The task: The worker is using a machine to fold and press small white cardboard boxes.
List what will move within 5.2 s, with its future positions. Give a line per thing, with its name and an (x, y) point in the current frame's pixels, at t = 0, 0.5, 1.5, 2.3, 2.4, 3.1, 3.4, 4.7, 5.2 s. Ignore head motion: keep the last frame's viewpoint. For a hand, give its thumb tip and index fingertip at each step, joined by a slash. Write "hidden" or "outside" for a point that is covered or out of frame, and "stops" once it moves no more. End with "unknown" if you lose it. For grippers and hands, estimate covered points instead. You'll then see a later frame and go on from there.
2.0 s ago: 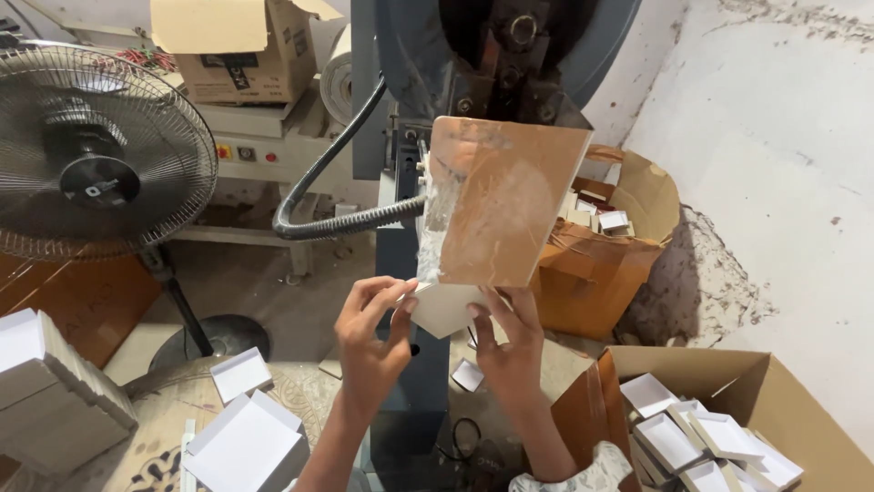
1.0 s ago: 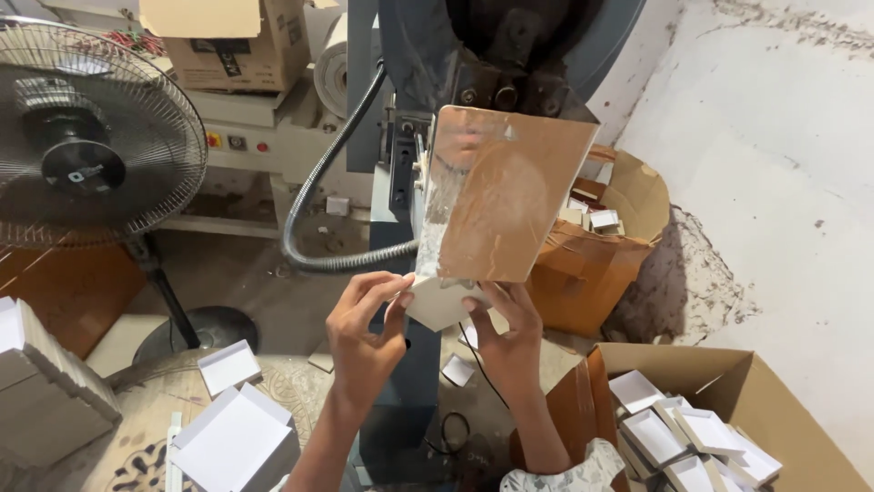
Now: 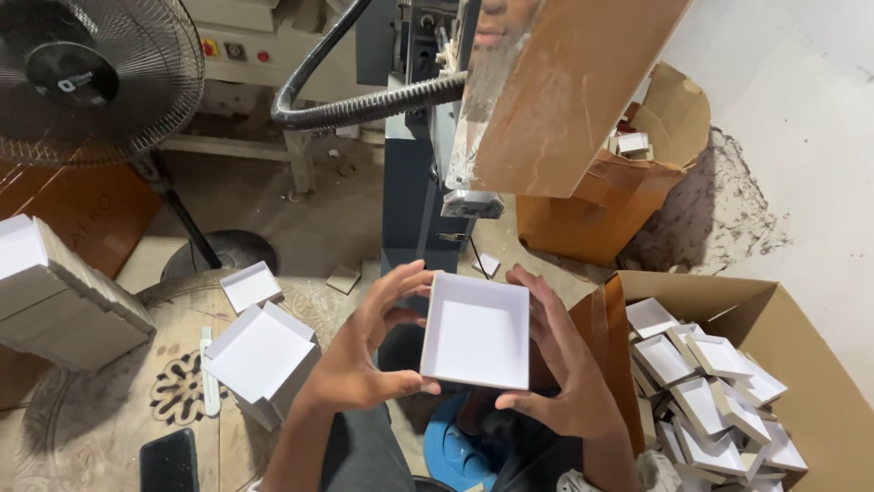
small white cardboard box: (477, 332) (715, 387) (760, 383) stops
small white cardboard box: (258, 351) (257, 344) (464, 229) (474, 222) (471, 227) (460, 226) (464, 233) (462, 230) (478, 318)
left hand: (436, 395)/(414, 265) (282, 385)/(278, 380) (427, 217)/(426, 195) (425, 229)/(433, 207) (423, 228)/(431, 203) (431, 224)/(447, 204) (419, 222)/(427, 197) (429, 239)/(404, 192) (446, 391)/(421, 252)
right hand: (493, 404)/(540, 275) (664, 391)/(766, 368) (496, 235)/(510, 215) (497, 236)/(525, 204) (497, 238)/(520, 209) (498, 238)/(504, 215) (494, 235)/(504, 206) (489, 254)/(499, 226) (489, 391)/(524, 296)

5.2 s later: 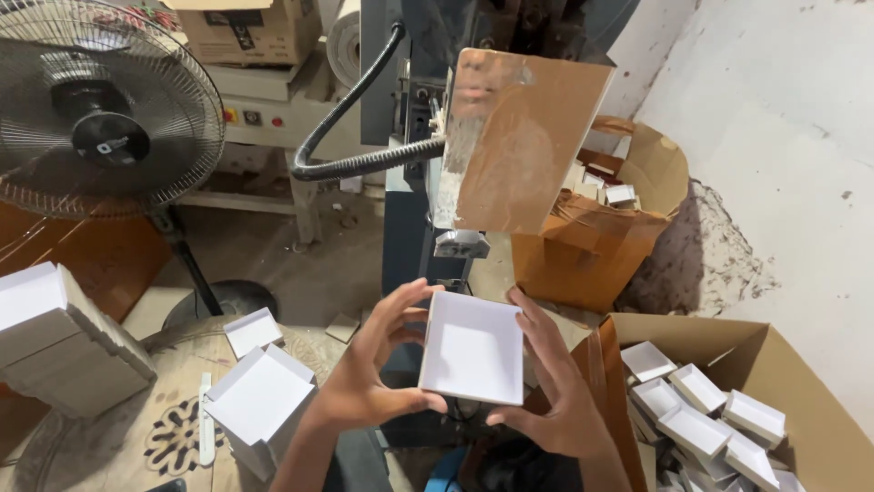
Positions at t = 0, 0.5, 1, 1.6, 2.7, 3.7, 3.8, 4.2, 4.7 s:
small white cardboard box: (472, 347) (666, 403) hidden hidden hidden hidden hidden hidden hidden
small white cardboard box: (257, 392) (254, 388) (366, 389) (454, 280) (462, 264) (454, 263) (453, 267) (457, 263) (541, 344)
left hand: (440, 411)/(418, 282) (285, 423)/(279, 420) (327, 405)/(331, 382) (416, 265)/(426, 247) (433, 269)/(444, 254) (412, 264)/(423, 238) (412, 260)/(423, 235) (418, 267)/(427, 241) (426, 342)/(421, 322)
right hand: (482, 415)/(512, 322) (605, 407)/(674, 371) (452, 403)/(470, 353) (486, 276)/(489, 260) (479, 274)/(488, 245) (486, 268)/(490, 244) (482, 270)/(489, 247) (481, 266)/(490, 239) (583, 377)/(609, 355)

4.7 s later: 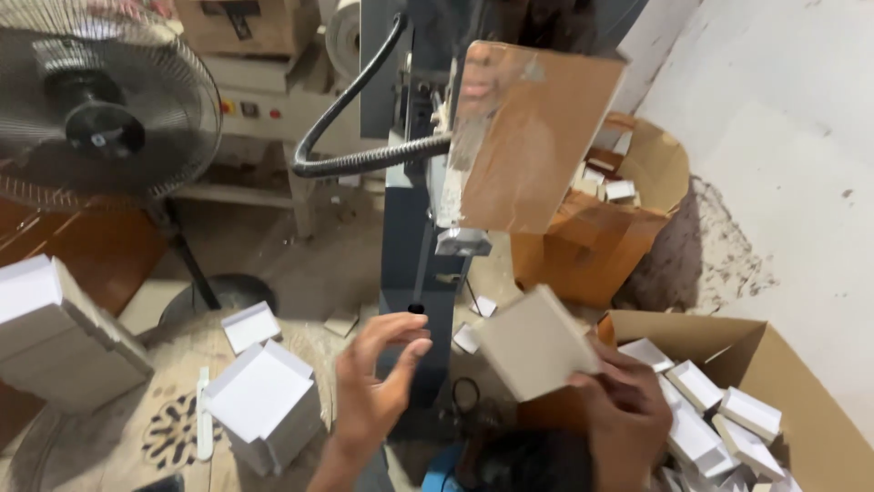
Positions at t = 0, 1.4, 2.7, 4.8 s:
small white cardboard box: (257, 390) (458, 253) (465, 250) hidden
left hand: (422, 342)/(417, 322) (415, 253)/(427, 232) (415, 259)/(425, 231) (273, 440)/(276, 423)
right hand: (577, 375)/(603, 354) (482, 267)/(493, 253) (498, 261)/(523, 230) (590, 417)/(601, 404)

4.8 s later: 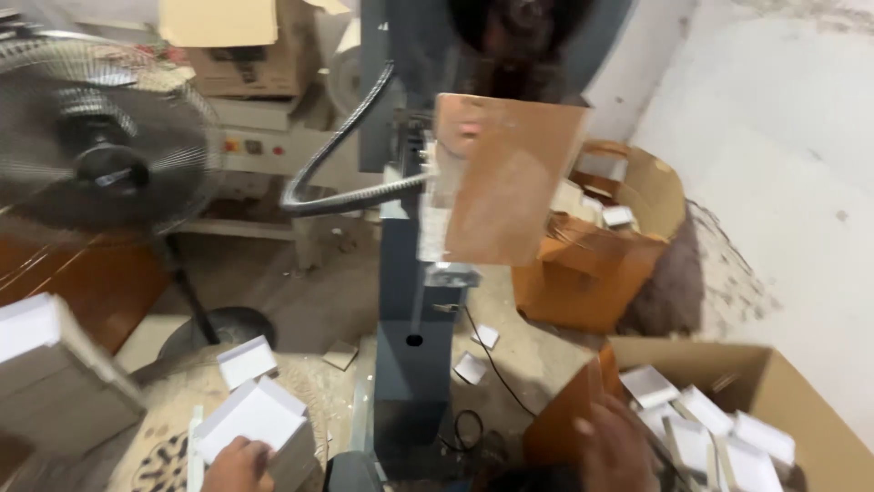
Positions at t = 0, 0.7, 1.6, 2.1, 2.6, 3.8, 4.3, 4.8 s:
small white cardboard box: (249, 421) (470, 370) (431, 273) (445, 271) (463, 284) (457, 282) (466, 291) (490, 444)
left hand: (265, 468)/(267, 450) (366, 394)/(369, 368) (412, 285)/(421, 264) (403, 278)/(410, 254) (423, 292)/(441, 262) (405, 280)/(415, 255) (437, 321)/(393, 249) (439, 468)/(402, 326)
right hand: (587, 424)/(598, 410) (474, 390)/(487, 368) (483, 286)/(489, 261) (485, 284)/(492, 265) (488, 285)/(494, 258) (477, 286)/(489, 262) (493, 313)/(493, 281) (485, 454)/(490, 431)

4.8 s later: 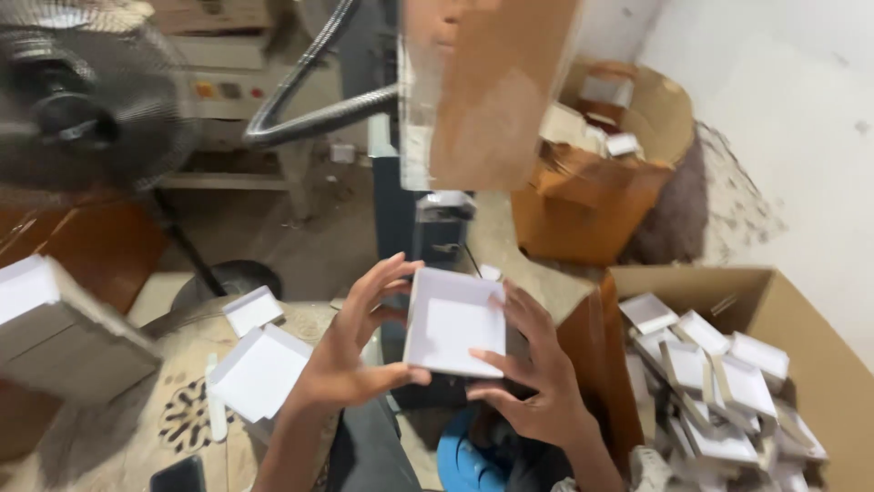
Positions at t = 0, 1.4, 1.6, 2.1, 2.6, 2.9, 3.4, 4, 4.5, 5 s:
small white cardboard box: (259, 373) (259, 373) (259, 373) (259, 373) (259, 373) (244, 344) (252, 351) (439, 219) (450, 209) (451, 216)
heap of small cardboard boxes: (717, 396) (726, 429) (731, 413) (753, 412) (704, 424) (714, 364) stops
right hand: (471, 379)/(475, 355) (616, 373)/(636, 368) (639, 450)/(663, 427) outside (646, 482)/(654, 466) (641, 451)/(643, 426) (489, 375)/(487, 347) (472, 237)/(489, 205) (483, 242)/(492, 209) (482, 232)/(485, 207)

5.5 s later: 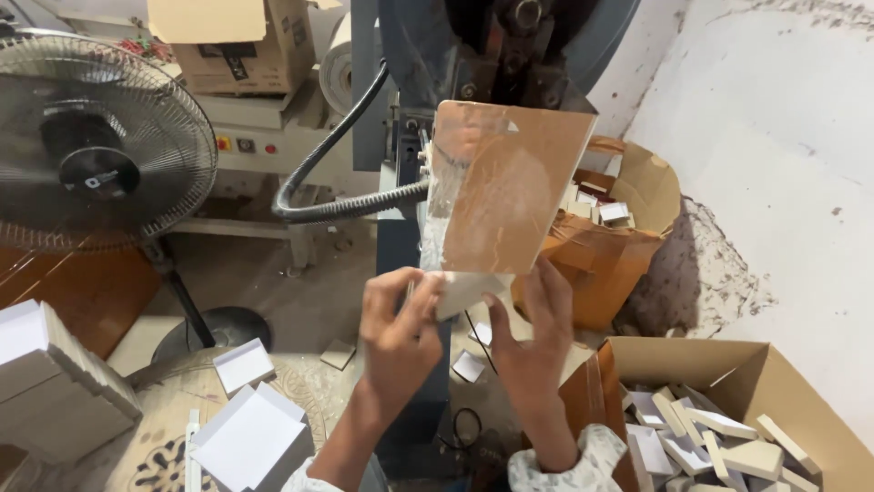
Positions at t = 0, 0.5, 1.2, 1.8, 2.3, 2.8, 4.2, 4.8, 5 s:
small white cardboard box: (462, 291) (442, 295) (440, 301) (448, 373) (569, 396) (710, 466) stops
small white cardboard box: (247, 436) (247, 436) (247, 436) (247, 436) (247, 436) (240, 431) (452, 295) (457, 296) (449, 306)
left hand: (432, 304)/(443, 284) (409, 295)/(422, 276) (404, 299)/(412, 274) (422, 432)/(399, 306) (391, 442)/(358, 357) (261, 458)/(262, 451) (416, 309)/(429, 282) (433, 315)/(449, 289) (417, 299)/(427, 273)
right hand: (487, 304)/(507, 272) (474, 304)/(485, 271) (471, 302)/(474, 271) (462, 425)/(460, 419) outside/(590, 446) (602, 470)/(622, 449) (486, 307)/(498, 277) (475, 316)/(481, 285) (482, 306)/(489, 276)

